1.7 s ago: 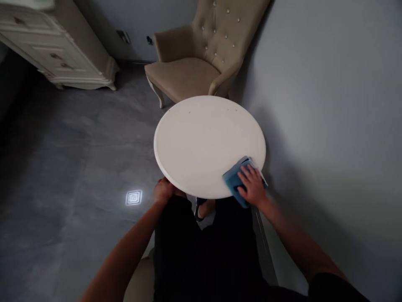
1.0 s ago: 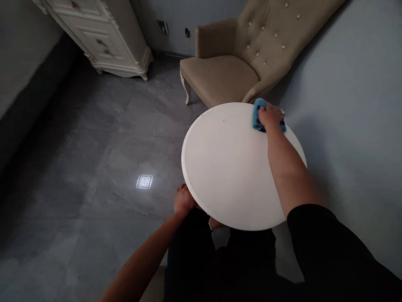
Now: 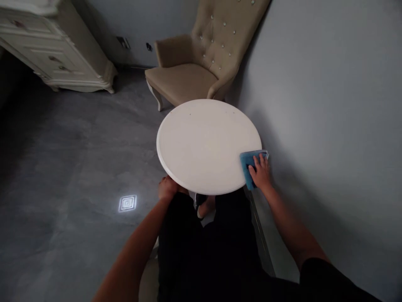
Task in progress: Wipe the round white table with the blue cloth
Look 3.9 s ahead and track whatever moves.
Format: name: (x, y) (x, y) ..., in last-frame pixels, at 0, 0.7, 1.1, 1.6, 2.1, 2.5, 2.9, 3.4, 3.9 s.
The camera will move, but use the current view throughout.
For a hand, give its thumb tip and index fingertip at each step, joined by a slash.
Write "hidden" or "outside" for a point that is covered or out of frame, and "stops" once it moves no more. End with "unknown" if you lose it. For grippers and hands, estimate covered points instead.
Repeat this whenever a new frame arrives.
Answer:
blue cloth with houndstooth back: (254, 168) (245, 118) (249, 148) (243, 160) (235, 112) (238, 147) (232, 180) (228, 112) (227, 141)
right hand: (250, 167)/(252, 156) (242, 112)/(247, 109) (240, 145)/(245, 136) (232, 159)/(235, 146) (230, 103)/(236, 102) (230, 144)/(232, 135) (222, 182)/(223, 167) (221, 107)/(227, 102) (217, 139)/(220, 129)

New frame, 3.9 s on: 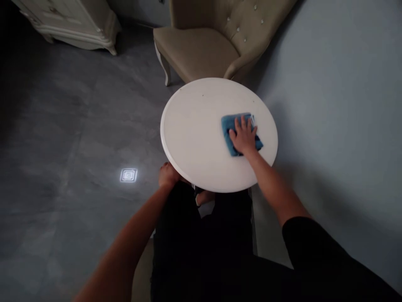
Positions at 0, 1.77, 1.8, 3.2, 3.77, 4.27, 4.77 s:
blue cloth with houndstooth back: (241, 134) (225, 179) (225, 178) (209, 176) (220, 90) (212, 125) (202, 154)
right hand: (230, 129)/(235, 118) (212, 180)/(214, 162) (212, 180)/(214, 162) (195, 180)/(197, 162) (212, 78)/(220, 78) (200, 122)/(205, 110) (189, 155)/(189, 137)

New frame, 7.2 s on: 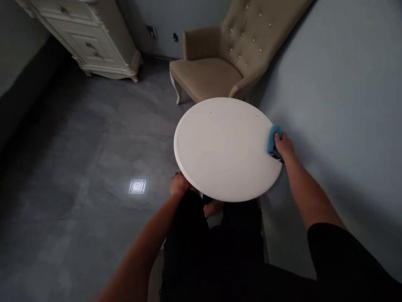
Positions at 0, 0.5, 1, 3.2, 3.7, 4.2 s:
blue cloth with houndstooth back: (276, 143) (249, 194) (184, 157) (189, 123) (252, 112) (275, 164)
right hand: (275, 134)/(280, 135) (240, 194)/(244, 181) (165, 164)/(165, 154) (177, 121)/(177, 114) (244, 105)/(249, 101) (277, 160)/(284, 155)

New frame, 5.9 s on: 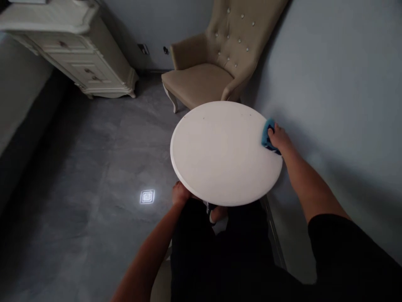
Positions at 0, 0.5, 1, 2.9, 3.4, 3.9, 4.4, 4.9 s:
blue cloth with houndstooth back: (271, 137) (245, 193) (177, 156) (182, 166) (240, 187) (250, 188) (264, 208) (255, 235)
right hand: (270, 129)/(275, 123) (231, 196)/(229, 177) (162, 162)/(159, 151) (167, 173)/(165, 159) (224, 191)/(225, 174) (233, 215)/(226, 193) (274, 214)/(266, 200) (290, 230)/(266, 220)

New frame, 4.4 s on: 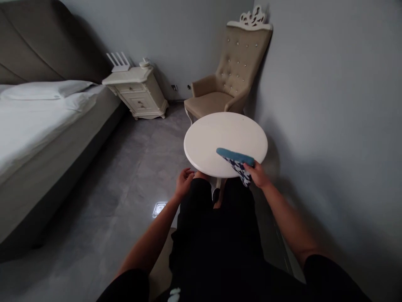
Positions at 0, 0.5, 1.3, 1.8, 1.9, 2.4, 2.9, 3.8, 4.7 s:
blue cloth with houndstooth back: (237, 164) (228, 176) (232, 178) (233, 185) (234, 187) (232, 191) (262, 162) (255, 130) (234, 164)
left hand: (193, 171)/(191, 167) (213, 168)/(215, 165) (219, 186)/(219, 162) (219, 193)/(220, 167) (220, 195)/(223, 172) (213, 177)/(217, 178) (201, 174)/(201, 176) (192, 178)/(194, 172) (192, 197)/(196, 196)
right hand: (241, 163)/(240, 160) (244, 163)/(237, 169) (246, 172)/(244, 172) (250, 176)/(243, 175) (252, 176)/(245, 176) (247, 182)/(244, 181) (267, 158)/(271, 156) (240, 128)/(247, 122) (222, 169)/(222, 162)

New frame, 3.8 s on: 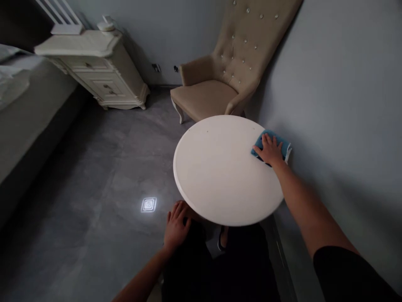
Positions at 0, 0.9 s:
blue cloth with houndstooth back: (272, 148) (249, 204)
left hand: (187, 217)/(189, 205) (189, 255)/(194, 245)
right hand: (253, 145)/(261, 135) (233, 214)/(231, 198)

